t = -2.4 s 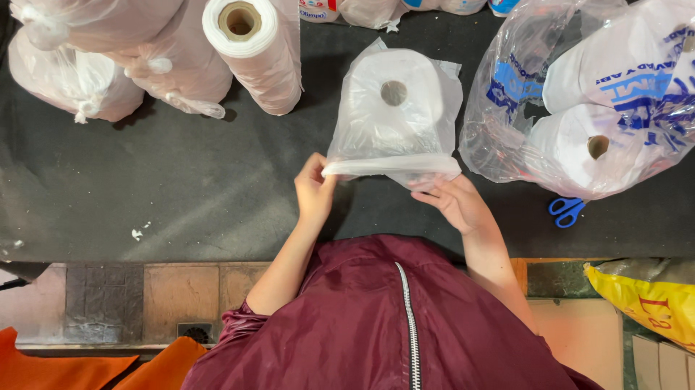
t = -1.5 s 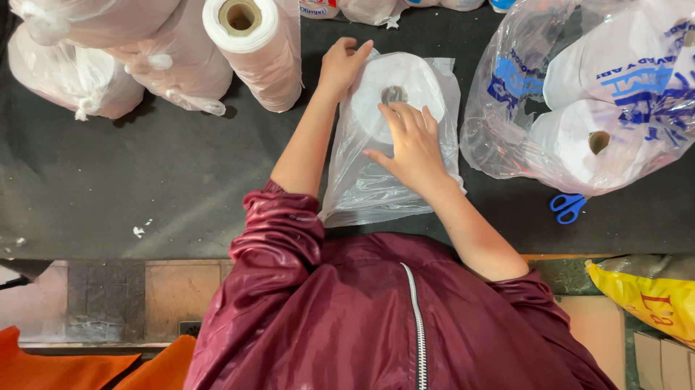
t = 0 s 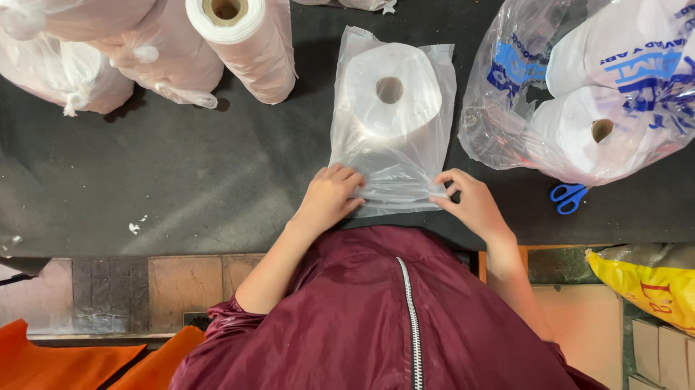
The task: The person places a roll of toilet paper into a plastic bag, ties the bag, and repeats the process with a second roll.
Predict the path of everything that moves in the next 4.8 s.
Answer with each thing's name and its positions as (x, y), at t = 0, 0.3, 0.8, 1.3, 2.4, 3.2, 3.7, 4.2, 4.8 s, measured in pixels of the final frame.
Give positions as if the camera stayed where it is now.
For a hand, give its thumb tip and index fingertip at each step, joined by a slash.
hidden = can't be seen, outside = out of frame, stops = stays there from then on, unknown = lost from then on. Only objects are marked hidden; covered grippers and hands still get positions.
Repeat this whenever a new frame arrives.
white toilet paper roll: (389, 94) (389, 94) (389, 94) (389, 94) (389, 101) (384, 96) (380, 100) (380, 113) (381, 122)
left hand: (363, 206)/(360, 182) (367, 195)/(369, 186) (419, 218)/(411, 217) (335, 204)/(327, 202) (371, 150)/(345, 136) (370, 153)/(356, 153) (353, 161)/(352, 144) (387, 173)/(392, 181) (383, 196)/(374, 202)
right hand: (431, 201)/(436, 183) (442, 190)/(453, 182) (465, 196)/(465, 190) (457, 216)/(466, 230) (404, 149)/(424, 139) (416, 140)/(421, 131) (401, 150)/(407, 132) (401, 157)/(424, 141) (415, 178)/(423, 186)

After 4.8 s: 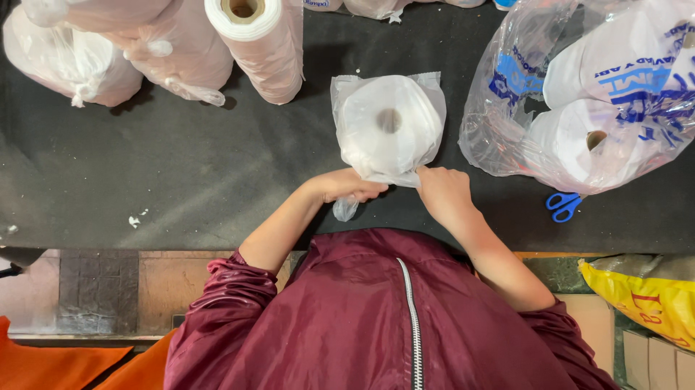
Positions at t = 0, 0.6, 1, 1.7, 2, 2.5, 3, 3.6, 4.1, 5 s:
white toilet paper roll: (388, 125) (402, 115) (389, 183) (391, 167) (391, 168) (388, 174) (394, 162) (389, 152) (389, 156) (379, 143)
translucent plastic bag: (388, 132) (399, 123) (387, 187) (384, 160) (384, 162) (383, 168) (390, 167) (389, 162) (389, 162) (375, 138)
left hand: (386, 197)/(377, 203) (372, 151)/(384, 145) (384, 181)/(400, 175) (362, 109)/(378, 81) (368, 110)/(384, 89) (373, 120)/(368, 121) (357, 113)/(363, 126) (331, 99)/(354, 116) (344, 118)/(338, 139) (368, 56)/(354, 78)
right hand: (418, 182)/(425, 190) (361, 183)/(379, 193) (354, 149)/(380, 141) (381, 76)/(403, 89) (385, 80)/(388, 97) (380, 125)/(367, 86) (366, 121)/(369, 110) (341, 146)/(341, 124) (372, 87)/(388, 106) (360, 101)/(375, 109)

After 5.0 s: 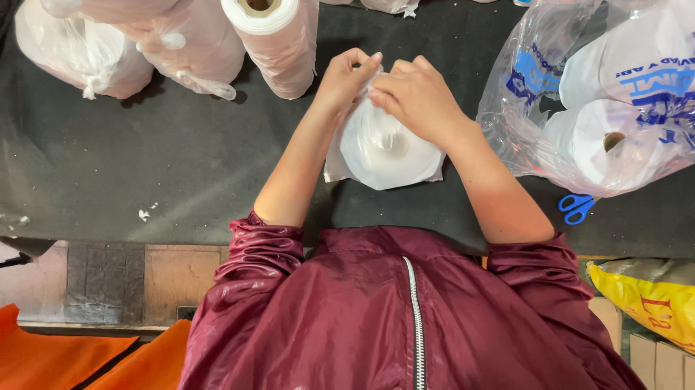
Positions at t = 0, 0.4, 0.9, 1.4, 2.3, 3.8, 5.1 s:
white toilet paper roll: (390, 143) (396, 154) (394, 156) (393, 155) (403, 144) (186, 190) hidden
translucent plastic bag: (386, 139) (396, 144) (392, 148) (394, 146) (397, 140) (194, 178) hidden
left hand: (380, 56)/(365, 78) (412, 96)/(407, 90) (402, 85)/(396, 72) (407, 85)/(396, 90) (387, 85)/(399, 85) (159, 186)/(146, 153) unknown
right hand: (371, 100)/(386, 109) (416, 64)/(424, 82) (413, 63)/(412, 78) (413, 94)/(417, 68) (419, 76)/(423, 91) (421, 160)/(407, 145) (460, 158)/(449, 146)

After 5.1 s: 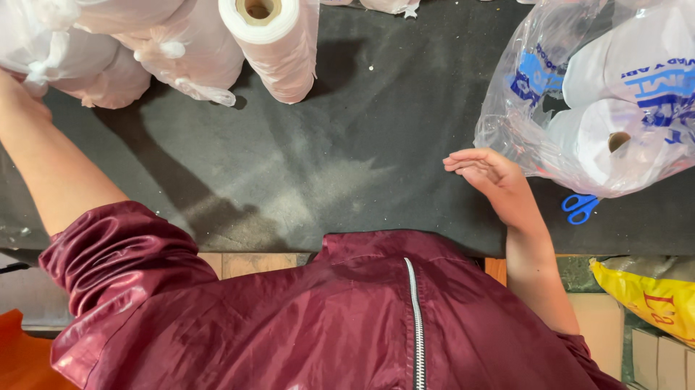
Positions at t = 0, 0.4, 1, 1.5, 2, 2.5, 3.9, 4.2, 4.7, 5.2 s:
white toilet paper roll: (606, 144) (596, 149) (600, 151) (569, 130) (545, 127) (479, 85) (407, 114) stops
roll of plastic bags: (271, 44) (271, 44) (271, 44) (271, 44) (271, 44) (271, 44) (289, 87) (273, 129) (242, 148) (232, 147)
translucent plastic bag: hidden hidden hidden hidden hidden hidden hidden (364, 140) (472, 174) (459, 148)
large clear plastic wrapper with blue print: (593, 93) (593, 93) (593, 93) (630, 108) (670, 105) (636, 104) (596, 115) stops
right hand: (470, 171)/(458, 158) (624, 143)/(628, 144) (572, 141)/(617, 152) (566, 165)/(588, 145) (547, 170)/(538, 156) (537, 164)/(548, 174) (329, 79)/(352, 99) (414, 143)/(424, 172) (590, 176)/(585, 189) (387, 151)/(419, 100)

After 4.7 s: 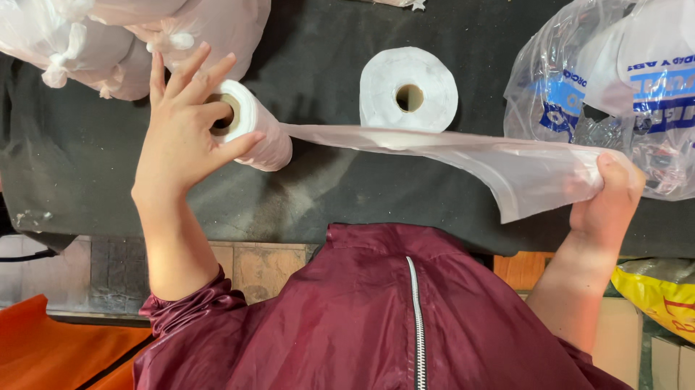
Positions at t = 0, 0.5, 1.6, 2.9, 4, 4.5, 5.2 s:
roll of plastic bags: (245, 126) (235, 126) (233, 118) (232, 123) (189, 65) stops
translucent plastic bag: (478, 160) (460, 125) (412, 178) (433, 185) (466, 175) (382, 119) (376, 104)
left hand: (264, 133)/(222, 132) (315, 107)/(298, 113) (306, 83)/(278, 92) (287, 54)/(267, 72) (332, 126)/(272, 65) (313, 78)/(324, 75) (358, 135)/(319, 122)
right hand: (601, 160)/(595, 174) (387, 128)/(418, 73) (336, 239)/(352, 232) (385, 217)/(375, 222) (422, 188)/(431, 196) (432, 213)/(420, 159) (442, 139)/(453, 148)

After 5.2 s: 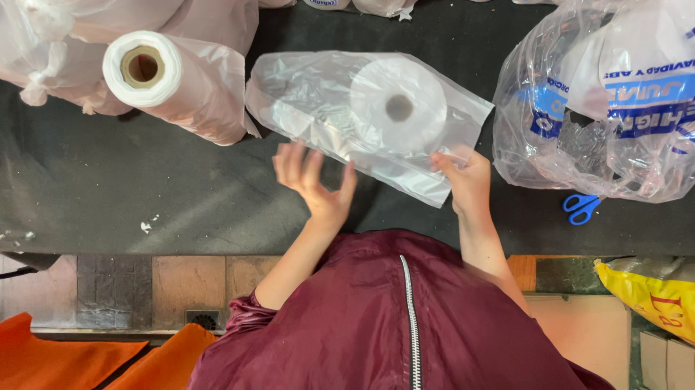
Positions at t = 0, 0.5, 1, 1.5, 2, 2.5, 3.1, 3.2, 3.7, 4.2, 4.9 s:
translucent plastic bag: (364, 117) (357, 107) (353, 111) (350, 110) (350, 111) (348, 113) (349, 114) (351, 115) (354, 136) (340, 128) (349, 110)
left hand: (347, 150)/(307, 139) (426, 150)/(421, 142) (411, 144)/(414, 143) (416, 144)/(411, 146) (411, 148)/(410, 152) (412, 161)/(412, 162) (425, 132)/(439, 121) (422, 130)/(431, 111) (441, 109)/(427, 116) (413, 145)/(408, 129) (421, 147)/(411, 142)
right hand: (431, 150)/(441, 159) (413, 170)/(414, 150) (424, 143)/(424, 141) (414, 153)/(415, 141) (413, 152)/(417, 146) (426, 139)/(427, 138) (419, 147)/(434, 153) (426, 144)/(435, 150) (435, 150)/(434, 148) (430, 123)/(439, 141) (446, 121)/(426, 128)

